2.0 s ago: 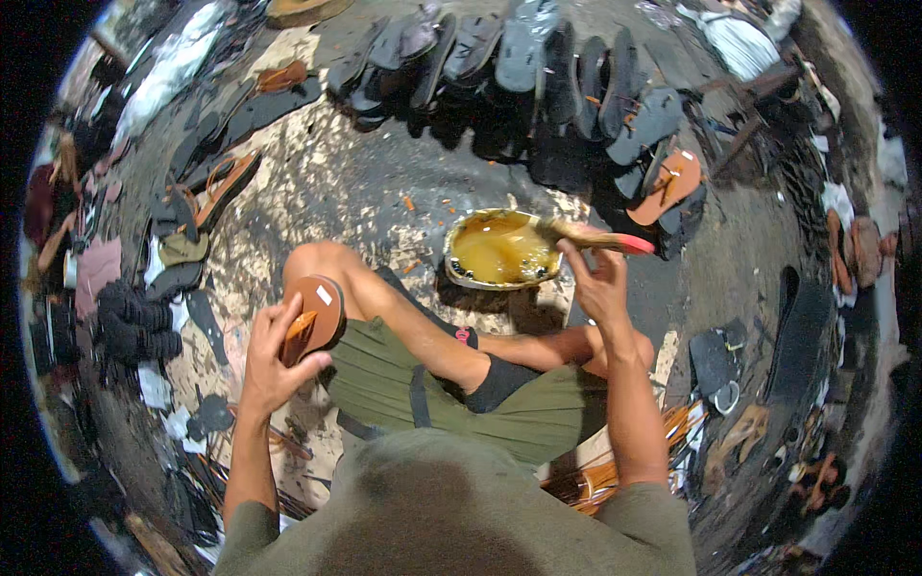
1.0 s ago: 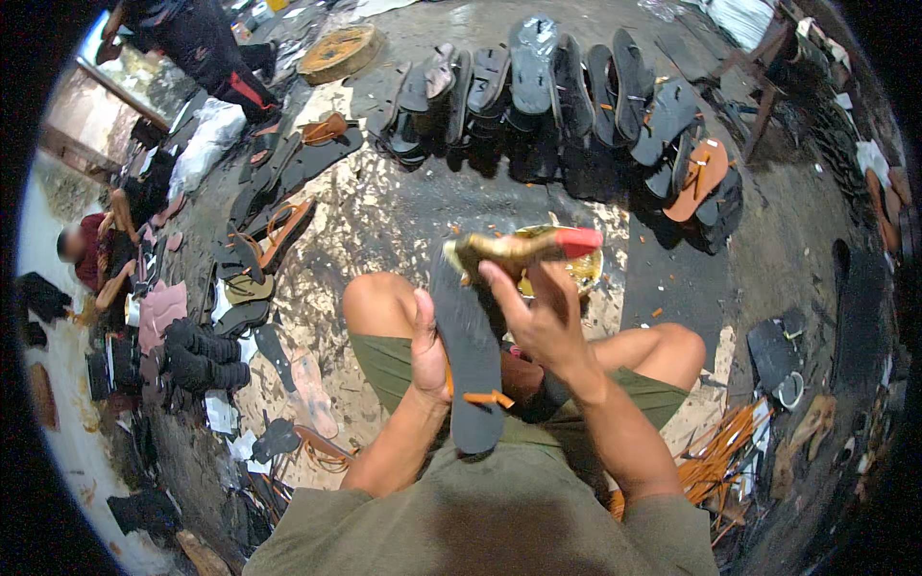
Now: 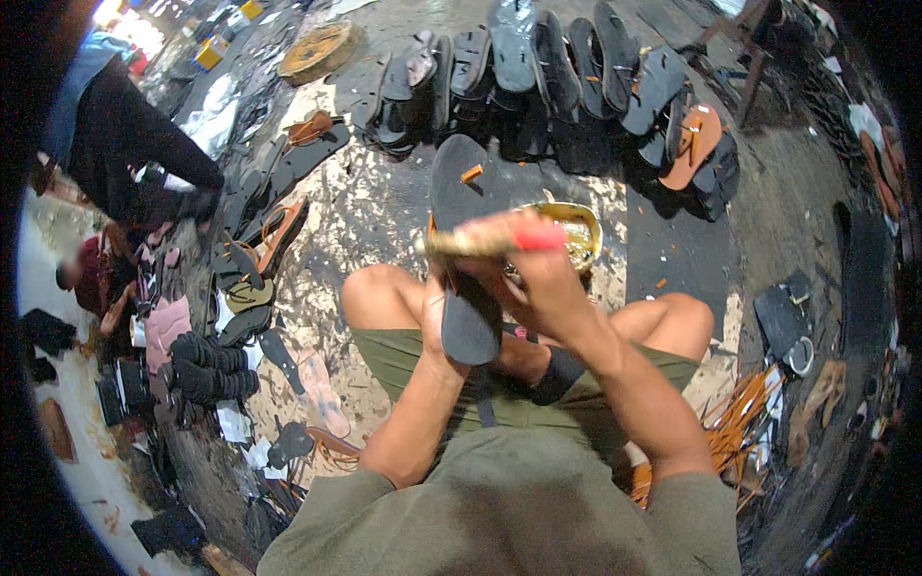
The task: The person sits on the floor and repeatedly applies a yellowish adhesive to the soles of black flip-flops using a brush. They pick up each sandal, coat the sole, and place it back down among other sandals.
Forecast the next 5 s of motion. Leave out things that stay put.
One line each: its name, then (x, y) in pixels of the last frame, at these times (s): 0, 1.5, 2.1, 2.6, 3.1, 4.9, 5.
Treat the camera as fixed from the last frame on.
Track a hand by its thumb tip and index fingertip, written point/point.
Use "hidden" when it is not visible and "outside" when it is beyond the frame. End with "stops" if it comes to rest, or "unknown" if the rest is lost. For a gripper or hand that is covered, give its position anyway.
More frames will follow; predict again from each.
red-tipped glue brush: (490, 239) (623, 155) (555, 225) (683, 192) (483, 288) (478, 203) (477, 212)
brown flip-flop with black sole and orange straps: (467, 252) (363, 446) (351, 336) (366, 296) (440, 307) (460, 256) (456, 253)
left hand: (415, 251)/(456, 230) (344, 424)/(332, 444) (335, 332)/(326, 321) (378, 313)/(359, 276) (370, 287)/(440, 251) (408, 229)/(461, 214) (401, 229)/(455, 210)
right hand: (474, 276)/(462, 245) (610, 161)/(614, 174) (555, 244)/(561, 229) (647, 198)/(644, 186) (450, 315)/(448, 287) (464, 283)/(444, 260) (466, 276)/(447, 252)

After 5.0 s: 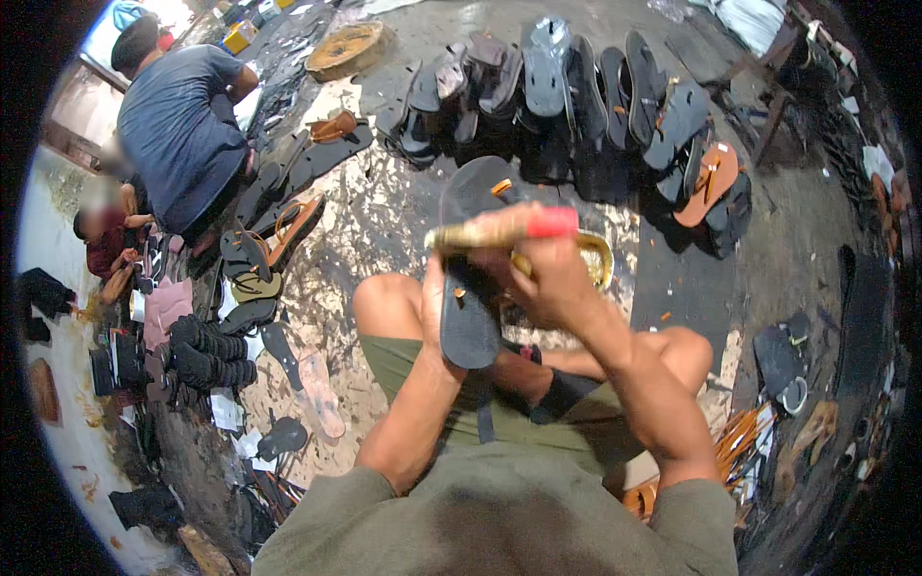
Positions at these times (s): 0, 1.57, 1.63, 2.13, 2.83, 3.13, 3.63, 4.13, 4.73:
red-tipped glue brush: (500, 230) hidden hidden hidden hidden hidden hidden hidden (766, 202)
black flip-flop with orange straps: (255, 256) (246, 245) (251, 245) hidden hidden hidden (274, 339) (274, 339) hidden
black flip-flop: hidden hidden hidden (263, 239) (279, 232) (276, 232) (334, 311) stops
left hand: (422, 237)/(477, 225) (264, 217)/(231, 243) (259, 237)/(230, 269) (257, 244)/(229, 262) (261, 223)/(233, 255) (258, 223)/(231, 249) (253, 303)/(238, 320) (242, 297)/(242, 300) (233, 315)/(225, 315)
right hand: (483, 291)/(467, 266) (701, 206)/(710, 221) (695, 202)/(705, 216) (640, 149)/(662, 148) (732, 192)/(744, 215) (662, 142)/(678, 146) (659, 132)/(671, 147) (700, 153)/(713, 167) (748, 206)/(760, 209)

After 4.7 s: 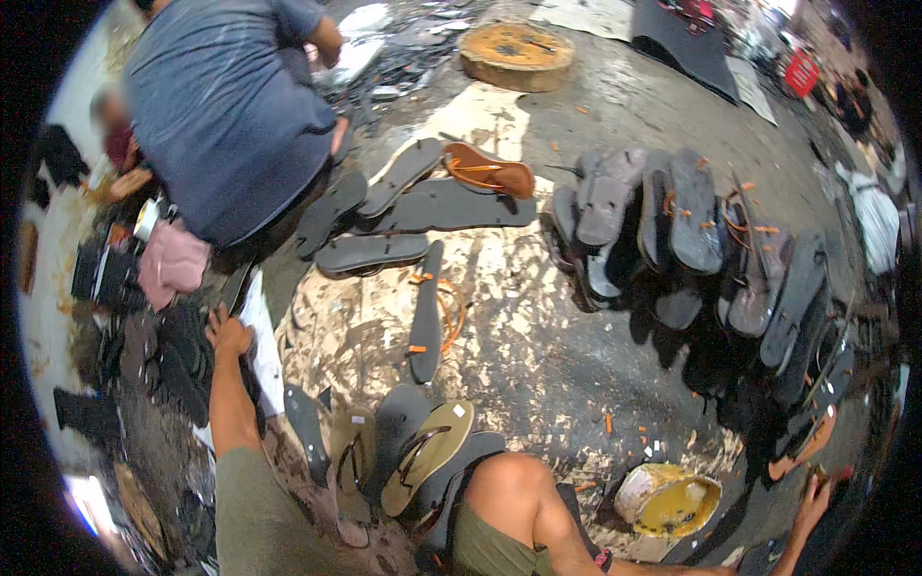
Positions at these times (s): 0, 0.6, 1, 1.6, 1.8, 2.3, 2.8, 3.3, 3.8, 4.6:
red-tipped glue brush: (827, 477) (826, 448) (831, 444) (811, 477) (810, 481) (825, 503) (783, 524) (726, 492) (744, 510) (775, 525)
black flip-flop: (401, 177) (401, 177) (401, 174) (388, 343) (416, 420) hidden hidden hidden hidden hidden
olive flip-flop with black sole: hidden hidden hidden (515, 229) (515, 229) (515, 229) (478, 421) (454, 518) (488, 504) (566, 545)
black-soled flip-flop: hidden hidden hidden (500, 155) (500, 155) (488, 154) (450, 369) hidden hidden hidden
left hand: (248, 332)/(238, 323) (262, 253)/(260, 237) (402, 183)/(358, 161) (387, 359)/(373, 347) (394, 426)/(389, 395) (508, 168)/(517, 146) (419, 366)/(421, 348) (450, 529)/(444, 501) (525, 550)/(510, 519) (578, 548)/(625, 548)
right hand: (816, 476)/(819, 475) (820, 458)/(825, 451) (820, 446)/(825, 445) (798, 479)/(796, 490) (797, 482)/(790, 495) (809, 505)/(805, 512) (777, 518)/(770, 525) (708, 502)/(714, 487) (717, 517)/(728, 508) (752, 527)/(755, 518)

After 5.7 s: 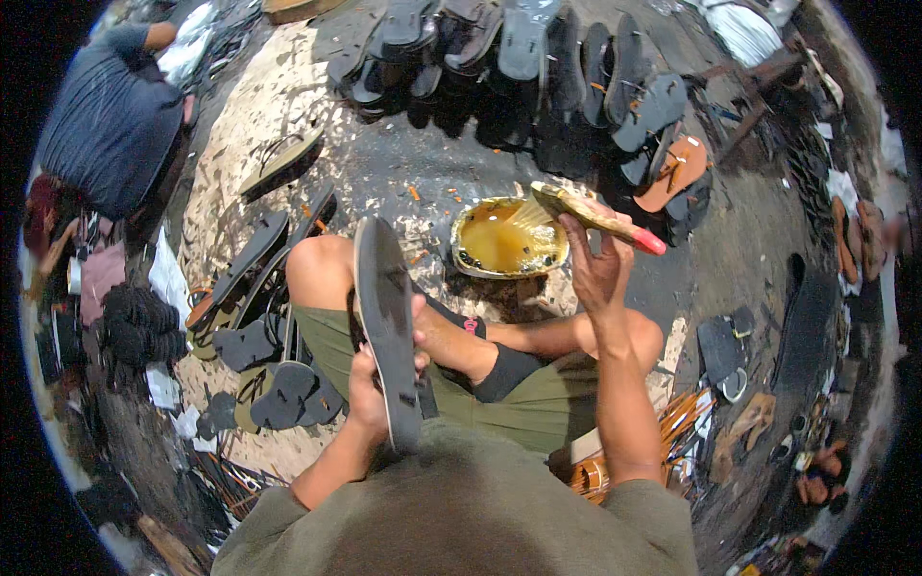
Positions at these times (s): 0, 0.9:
red-tipped glue brush: (595, 219) (665, 246)
olive flip-flop with black sole: (386, 331) (397, 198)
left hand: (366, 341)/(398, 301) (370, 194)/(412, 159)
right hand: (553, 226)/(563, 211) (628, 240)/(622, 230)

